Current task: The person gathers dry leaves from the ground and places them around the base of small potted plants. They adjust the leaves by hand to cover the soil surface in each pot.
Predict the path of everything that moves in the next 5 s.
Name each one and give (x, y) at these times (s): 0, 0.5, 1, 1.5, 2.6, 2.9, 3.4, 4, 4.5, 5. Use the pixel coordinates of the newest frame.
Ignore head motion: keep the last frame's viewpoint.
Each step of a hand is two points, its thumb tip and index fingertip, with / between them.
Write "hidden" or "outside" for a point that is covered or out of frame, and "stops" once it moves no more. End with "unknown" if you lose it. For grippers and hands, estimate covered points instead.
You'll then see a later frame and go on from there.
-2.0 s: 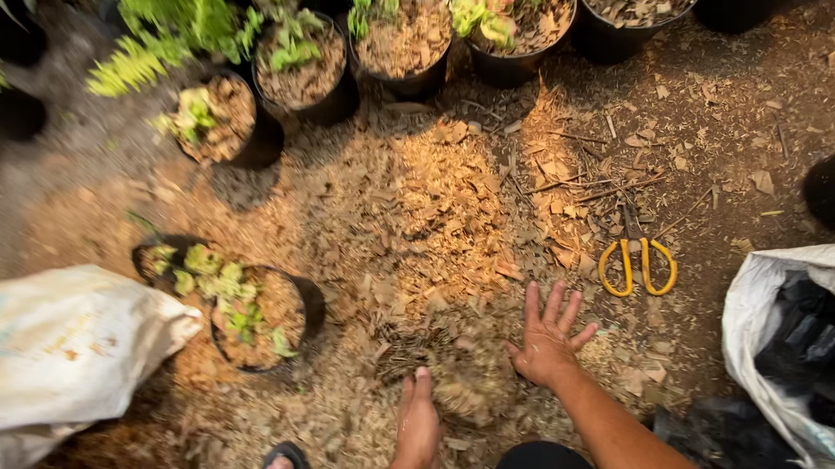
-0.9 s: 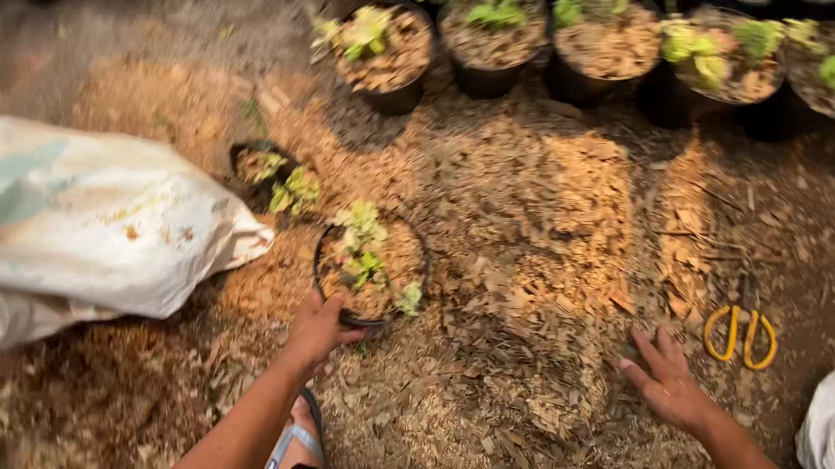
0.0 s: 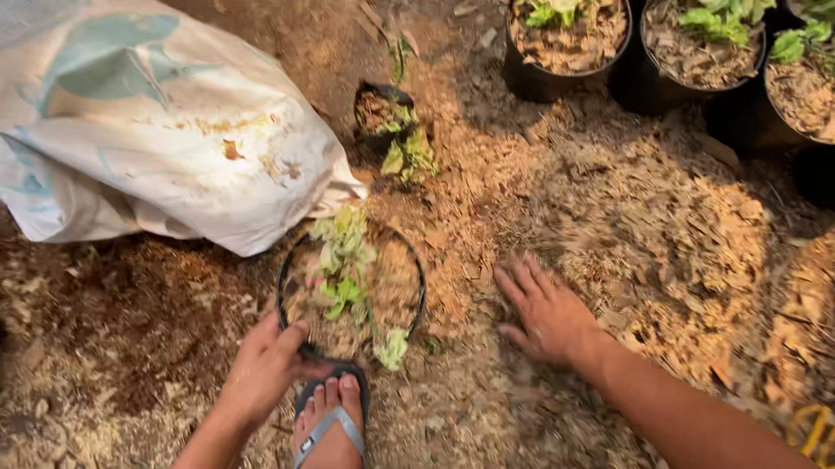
black pot with variegated plant: (351, 289) (418, 263) (463, 255) (498, 249) stops
bunch of dry leaves: (624, 401) (624, 401) (624, 401) (624, 401) hidden hidden (569, 415) (588, 387) (591, 374) (609, 354)
left hand: (302, 319)/(314, 302) (369, 283)/(372, 288) (413, 278)/(418, 278) (378, 272)/(382, 251) (319, 326)/(316, 293) (421, 324)/(427, 307) (491, 381)/(541, 350) (533, 364)/(526, 361) (602, 397)/(566, 323) (596, 342)/(602, 329)
right hand: (498, 326)/(498, 267) (557, 256)/(576, 212) (420, 454)/(414, 394) (519, 407)/(490, 377) (554, 421)/(543, 375) (548, 359)/(577, 302) (634, 416)/(651, 371) (704, 411)/(709, 373) (651, 396)/(661, 341) (684, 353)/(708, 321)

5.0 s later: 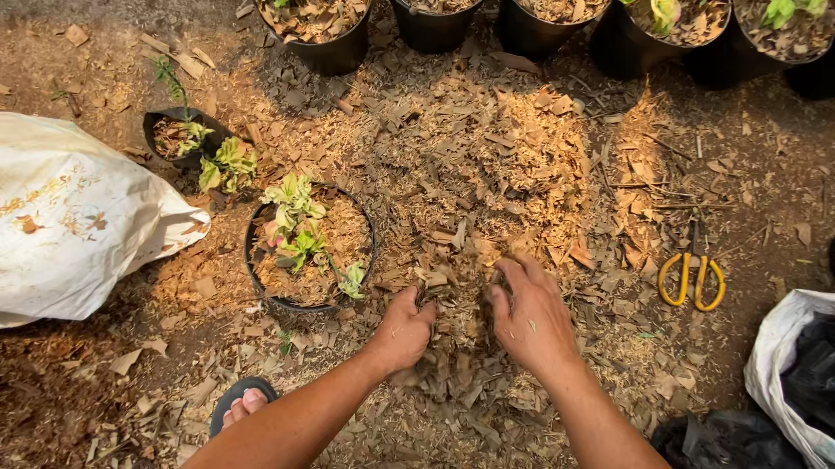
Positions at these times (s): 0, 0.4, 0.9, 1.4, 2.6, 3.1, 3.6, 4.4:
bunch of dry leaves: (462, 306) (468, 284) (499, 282) (502, 271) (495, 293) (482, 316) (494, 362) (483, 291)
left hand: (438, 301)/(445, 287) (457, 297)/(462, 281) (473, 297)/(498, 260) (492, 257)/(503, 247) (494, 291)/(499, 267) (494, 304)/(505, 301) (457, 341)/(413, 290) (482, 297)/(483, 286)
right hand: (491, 283)/(501, 249) (481, 286)/(484, 281) (529, 267)/(515, 260) (515, 269)/(514, 271) (502, 300)/(503, 285) (493, 303)/(494, 284) (567, 303)/(608, 304) (515, 287)/(519, 262)

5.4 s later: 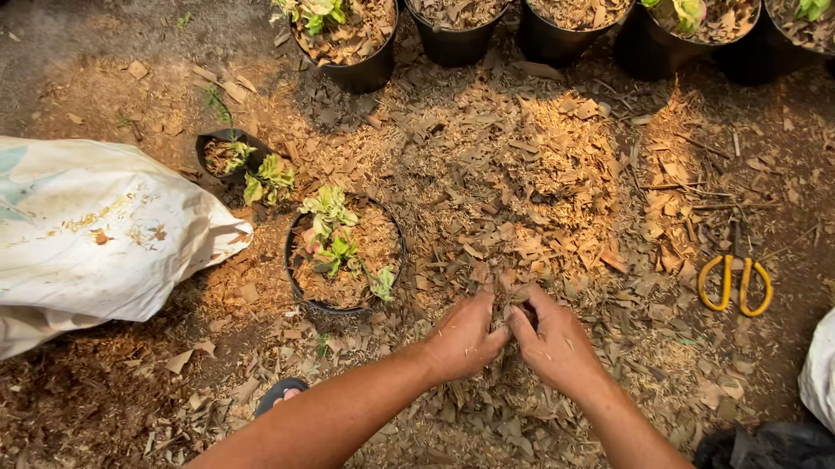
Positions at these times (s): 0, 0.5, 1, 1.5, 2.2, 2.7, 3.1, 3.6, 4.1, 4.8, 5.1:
bunch of dry leaves: (506, 306) (496, 333) (495, 322) (514, 291) (495, 303) (478, 270) (508, 261) (509, 274) (518, 308) (517, 267) (514, 265)
left hand: (509, 323)/(507, 311) (463, 334)/(418, 285) (475, 327)/(466, 285) (511, 294)/(511, 235) (488, 290)/(447, 247) (469, 272)/(461, 273) (505, 262)/(502, 264) (512, 254)/(506, 259) (487, 258)/(469, 257) (503, 253)/(503, 233) (508, 250)/(507, 243)
right hand: (507, 309)/(509, 301) (553, 300)/(603, 280) (516, 333)/(529, 317) (521, 277)/(515, 263) (514, 290)/(549, 252) (502, 270)/(506, 252) (519, 262)/(508, 278) (528, 250)/(517, 239) (568, 264)/(582, 267) (531, 274)/(528, 264) (519, 277)/(516, 258)

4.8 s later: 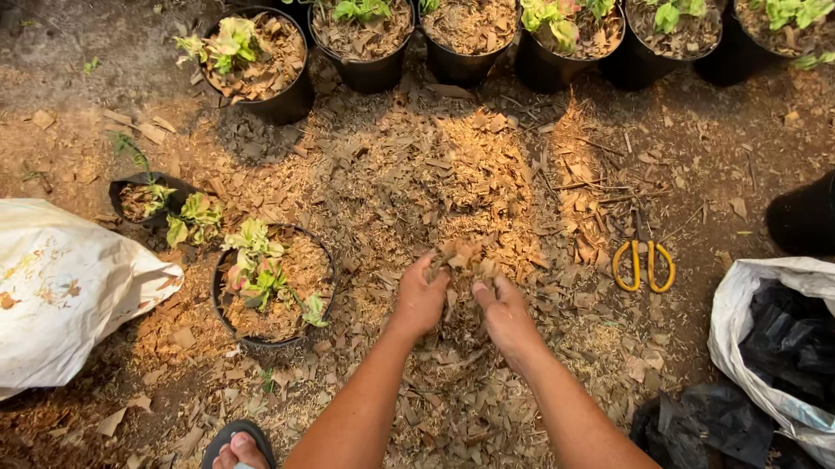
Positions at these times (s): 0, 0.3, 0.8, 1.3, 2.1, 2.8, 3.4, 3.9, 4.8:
bunch of dry leaves: (463, 280) (458, 279) (461, 282) (463, 285) (466, 298) (474, 283) (490, 283) (470, 303) (462, 279)
left hand: (450, 267)/(448, 248) (452, 264)/(453, 257) (459, 276)/(455, 251) (469, 281)/(460, 275) (428, 285)/(409, 260) (471, 287)/(471, 284) (463, 273)/(455, 268) (454, 276)/(431, 251) (452, 291)/(438, 265)
right hand: (477, 285)/(475, 275) (464, 289)/(461, 271) (474, 273)/(472, 262) (474, 271)/(469, 271) (500, 296)/(517, 282) (495, 266)/(490, 273) (525, 277)/(527, 284) (483, 284)/(481, 272) (476, 281)/(481, 260)

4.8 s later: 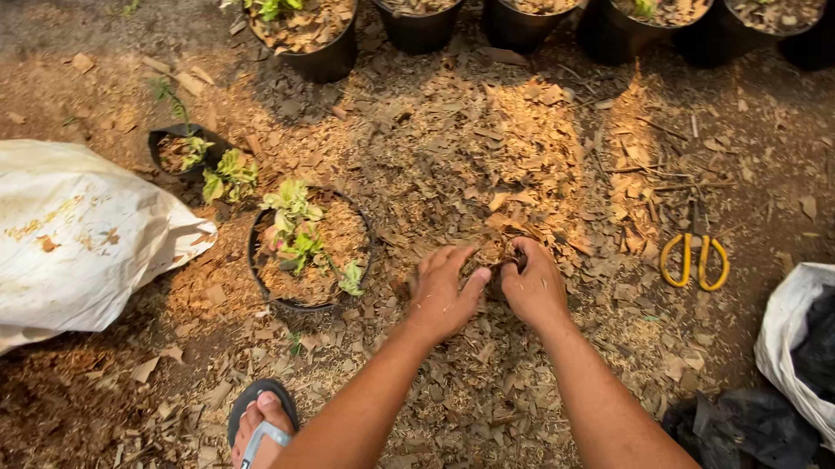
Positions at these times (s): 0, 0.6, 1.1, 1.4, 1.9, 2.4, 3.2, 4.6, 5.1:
black pot with variegated plant: (311, 249) (311, 249) (311, 249) (309, 257) (303, 264) (303, 260) (300, 258) (315, 247) (307, 250)
bunch of dry leaves: (496, 261) (510, 274) (494, 273) (465, 259) (424, 211) (388, 238) (358, 241) (404, 306) (349, 297)
left hand: (486, 271)/(472, 243) (358, 370)/(357, 351) (296, 298)/(287, 281) (301, 287)/(306, 283) (296, 290)/(299, 290) (306, 284)/(301, 293) (307, 282)/(311, 288) (345, 286)/(345, 284) (348, 294)/(358, 298)
right hand: (509, 263)/(516, 242) (495, 285)/(515, 237) (495, 291)/(503, 263) (454, 281)/(457, 242) (449, 239)/(411, 217) (390, 248)/(392, 225) (390, 270)/(367, 251) (424, 295)/(420, 290) (367, 324)/(369, 282)

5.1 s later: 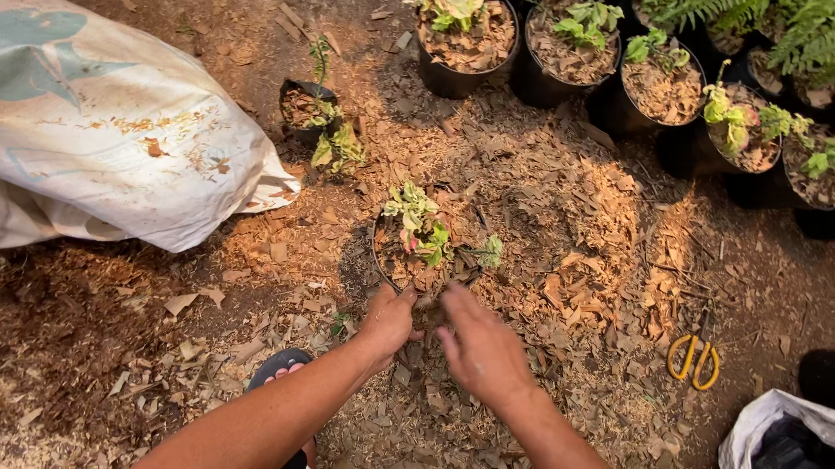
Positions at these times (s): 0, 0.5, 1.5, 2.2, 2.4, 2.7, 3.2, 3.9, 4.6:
bunch of dry leaves: (433, 300) (432, 275) (521, 212) (432, 291) (417, 278) (422, 272) (420, 273) (419, 277) (421, 269)
left hand: (410, 293)/(414, 300) (394, 271)/(374, 256) (391, 278)/(391, 278) (401, 294)/(391, 281) (383, 317)/(395, 291) (381, 315)/(391, 272) (382, 295)/(381, 255) (373, 298)/(383, 275) (374, 309)/(399, 275)
right hand: (448, 331)/(454, 291) (440, 315)/(465, 271) (528, 267)/(499, 230) (450, 303)/(444, 276) (441, 300)/(444, 275) (439, 316)/(440, 276) (454, 300)/(457, 264) (467, 295)/(448, 275) (429, 319)/(427, 286)

